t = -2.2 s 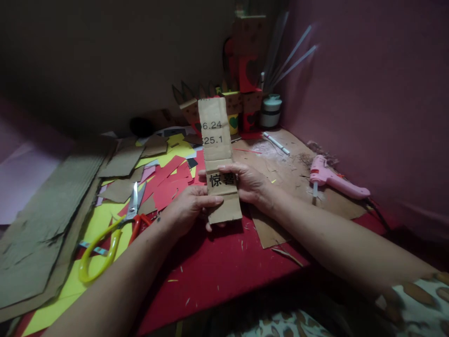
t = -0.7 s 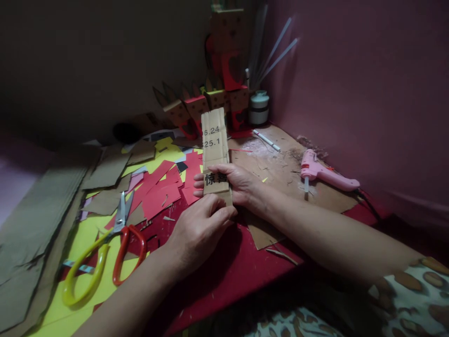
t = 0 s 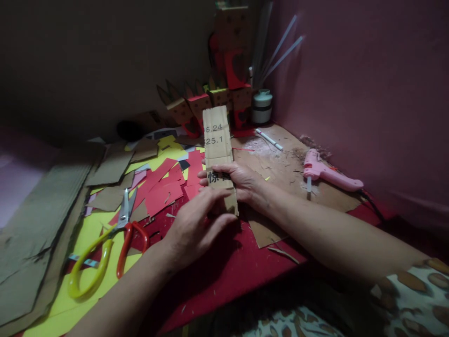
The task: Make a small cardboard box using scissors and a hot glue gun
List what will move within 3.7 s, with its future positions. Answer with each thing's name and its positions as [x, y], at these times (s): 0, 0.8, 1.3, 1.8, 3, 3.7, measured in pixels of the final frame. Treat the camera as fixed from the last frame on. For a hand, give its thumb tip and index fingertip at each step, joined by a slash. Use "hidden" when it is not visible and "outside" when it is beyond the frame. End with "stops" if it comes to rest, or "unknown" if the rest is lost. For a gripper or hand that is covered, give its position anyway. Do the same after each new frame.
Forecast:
brown cardboard strip with printed characters: [220, 170] [217, 166] [215, 164] [218, 164] [217, 177] [212, 185]
left hand: [231, 213]/[234, 197] [227, 203]/[224, 207] [224, 194]/[224, 202] [225, 197]/[224, 208] [223, 193]/[223, 202] [198, 173]/[203, 178]
right hand: [210, 170]/[196, 172] [207, 167]/[195, 164] [209, 165]/[196, 165] [200, 170]/[199, 173] [206, 168]/[196, 168] [198, 174]/[188, 176]

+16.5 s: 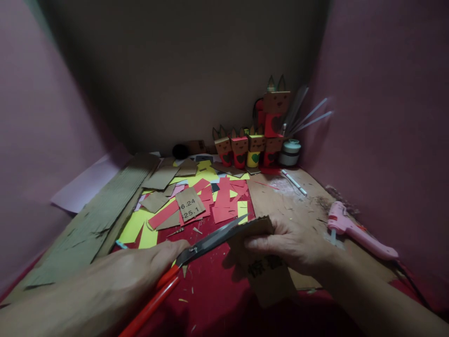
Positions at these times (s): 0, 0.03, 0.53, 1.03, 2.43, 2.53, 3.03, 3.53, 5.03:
brown cardboard strip with printed characters: [264, 262] [264, 262] [259, 255] [255, 245] [252, 213] [244, 210] [241, 218] [255, 265] [251, 233]
right hand: [244, 247]/[228, 255] [244, 248]/[229, 256] [243, 229]/[231, 235] [240, 210]/[227, 214] [261, 189]/[245, 186] [259, 193]/[243, 191] [258, 206]/[239, 198] [263, 243]/[240, 228] [252, 239]/[253, 233]

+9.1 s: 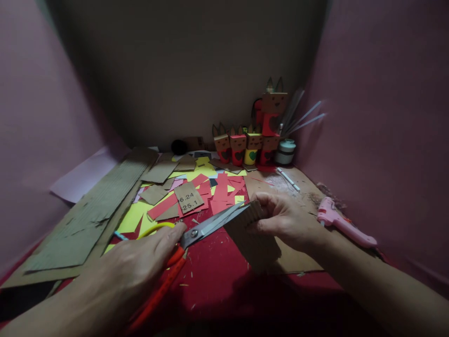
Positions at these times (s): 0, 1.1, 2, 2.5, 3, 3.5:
brown cardboard strip with printed characters: [253, 238] [248, 242] [247, 246] [240, 241] [239, 225] [242, 214]
scissors with red and yellow handles: [182, 243] [183, 247] hidden hidden [151, 207] [151, 207]
left hand: [159, 257]/[193, 227] [157, 257]/[186, 237] unknown
right hand: [250, 235]/[250, 219] [248, 241]/[246, 225] [245, 244]/[240, 228] [237, 238]/[241, 218] [236, 216]/[234, 197] [241, 198]/[242, 189]

